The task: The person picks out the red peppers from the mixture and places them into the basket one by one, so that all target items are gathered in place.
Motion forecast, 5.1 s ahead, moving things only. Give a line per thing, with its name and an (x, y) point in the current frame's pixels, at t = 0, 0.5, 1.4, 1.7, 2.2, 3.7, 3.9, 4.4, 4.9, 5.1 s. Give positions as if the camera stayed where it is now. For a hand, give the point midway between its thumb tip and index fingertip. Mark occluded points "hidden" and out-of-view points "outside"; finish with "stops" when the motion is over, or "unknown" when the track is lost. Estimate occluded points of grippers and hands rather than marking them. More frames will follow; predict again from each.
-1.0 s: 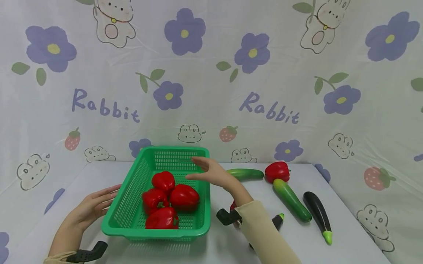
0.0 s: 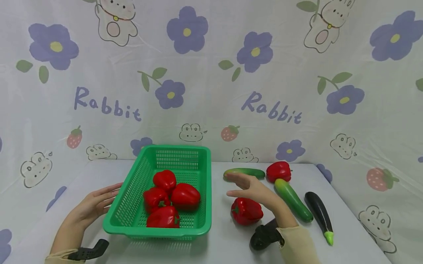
red bell pepper: (247, 210) (247, 210) (246, 212) (245, 211) (244, 206) (228, 175) (225, 172) (212, 164) (201, 162) (197, 162)
right hand: (229, 178) (241, 189) (247, 198) (247, 198) (247, 194) (232, 166) (228, 163) (217, 157) (205, 155) (201, 154)

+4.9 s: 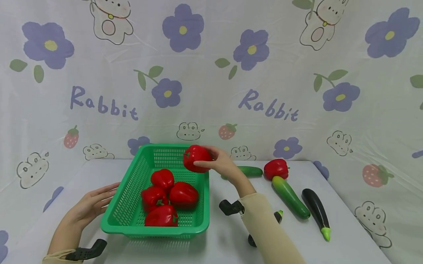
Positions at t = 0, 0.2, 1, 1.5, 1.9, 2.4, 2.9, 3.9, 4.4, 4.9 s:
red bell pepper: (198, 158) (194, 159) (186, 159) (185, 165) (184, 167) (184, 172) (183, 177) (183, 177) stops
right hand: (203, 153) (199, 152) (190, 152) (190, 157) (190, 160) (189, 165) (187, 172) (187, 163) (190, 157) (199, 152)

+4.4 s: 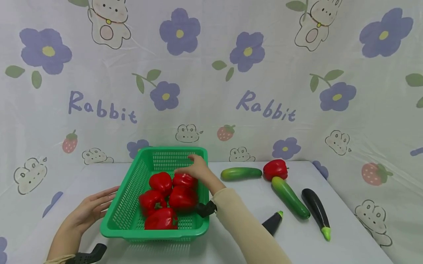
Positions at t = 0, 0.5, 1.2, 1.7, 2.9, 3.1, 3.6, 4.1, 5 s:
right hand: (189, 160) (198, 154) (217, 153) (235, 154) (277, 160) (279, 162) stops

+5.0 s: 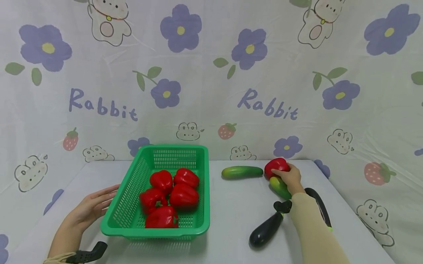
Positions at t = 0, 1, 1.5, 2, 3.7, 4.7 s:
red bell pepper: (277, 168) (273, 159) (259, 152) (241, 147) (190, 162) (185, 208)
right hand: (279, 164) (275, 155) (262, 148) (244, 143) (197, 157) (191, 196)

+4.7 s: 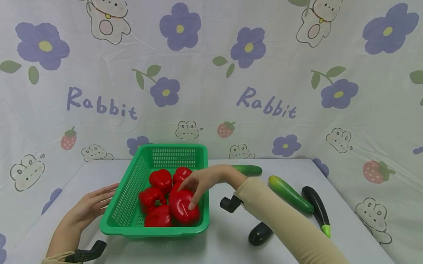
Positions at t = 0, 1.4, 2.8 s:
red bell pepper: (184, 206) (181, 213) (182, 215)
right hand: (190, 194) (187, 202) (187, 183)

